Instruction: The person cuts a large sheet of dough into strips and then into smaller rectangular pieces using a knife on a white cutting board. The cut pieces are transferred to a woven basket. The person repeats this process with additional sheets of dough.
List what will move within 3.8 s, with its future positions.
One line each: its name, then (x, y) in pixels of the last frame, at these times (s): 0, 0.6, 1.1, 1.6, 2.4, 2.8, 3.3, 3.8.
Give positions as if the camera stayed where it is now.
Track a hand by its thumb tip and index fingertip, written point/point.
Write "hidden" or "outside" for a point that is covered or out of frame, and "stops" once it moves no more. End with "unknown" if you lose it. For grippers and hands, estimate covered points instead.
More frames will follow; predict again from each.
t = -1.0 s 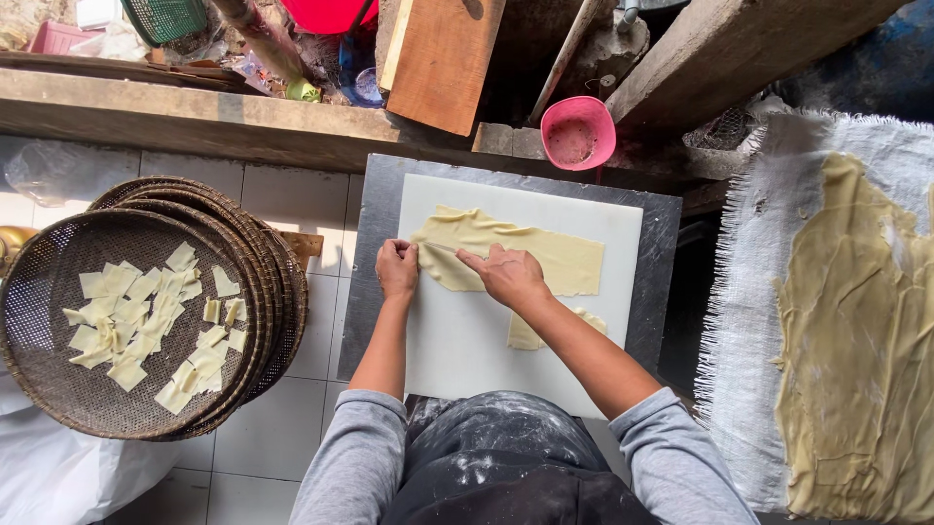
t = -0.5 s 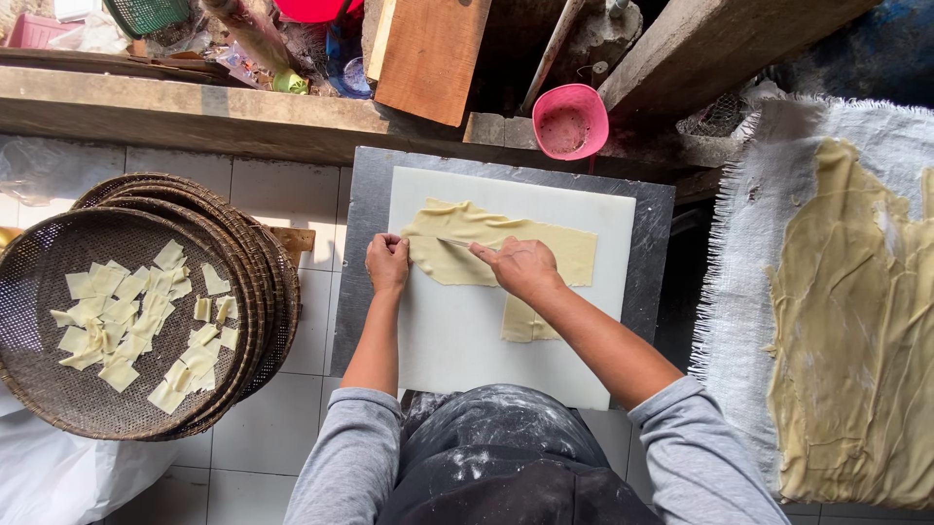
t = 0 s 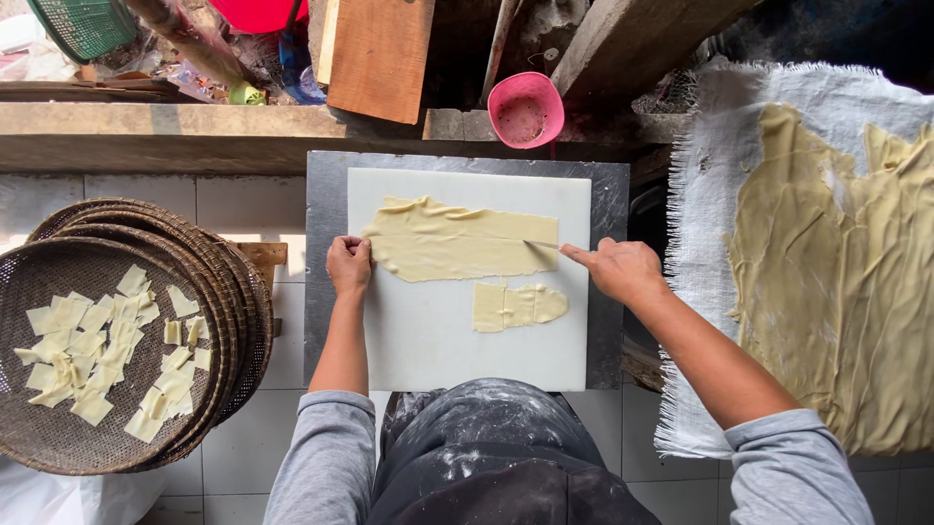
small kitchen knife: (550, 245) (583, 297) (536, 269) (494, 251) (455, 290) (434, 336) (413, 302) (427, 334)
long strip of pale yellow dough: (461, 242) (461, 242) (461, 242) (461, 242) (461, 242) (461, 242) (473, 260) (467, 263)
left hand: (367, 242)/(359, 244) (399, 265)/(382, 249) (417, 267)/(398, 217) (418, 270)/(402, 217) (411, 272)/(404, 221) (411, 273)/(405, 224) (405, 262)/(403, 225) (395, 248)/(401, 232)
right hand: (602, 259)/(561, 248) (589, 325)/(597, 288) (544, 317)/(546, 278) (497, 306)/(506, 267) (448, 331)/(464, 300) (433, 369)/(447, 333) (407, 351)/(427, 313) (424, 382)/(442, 344)

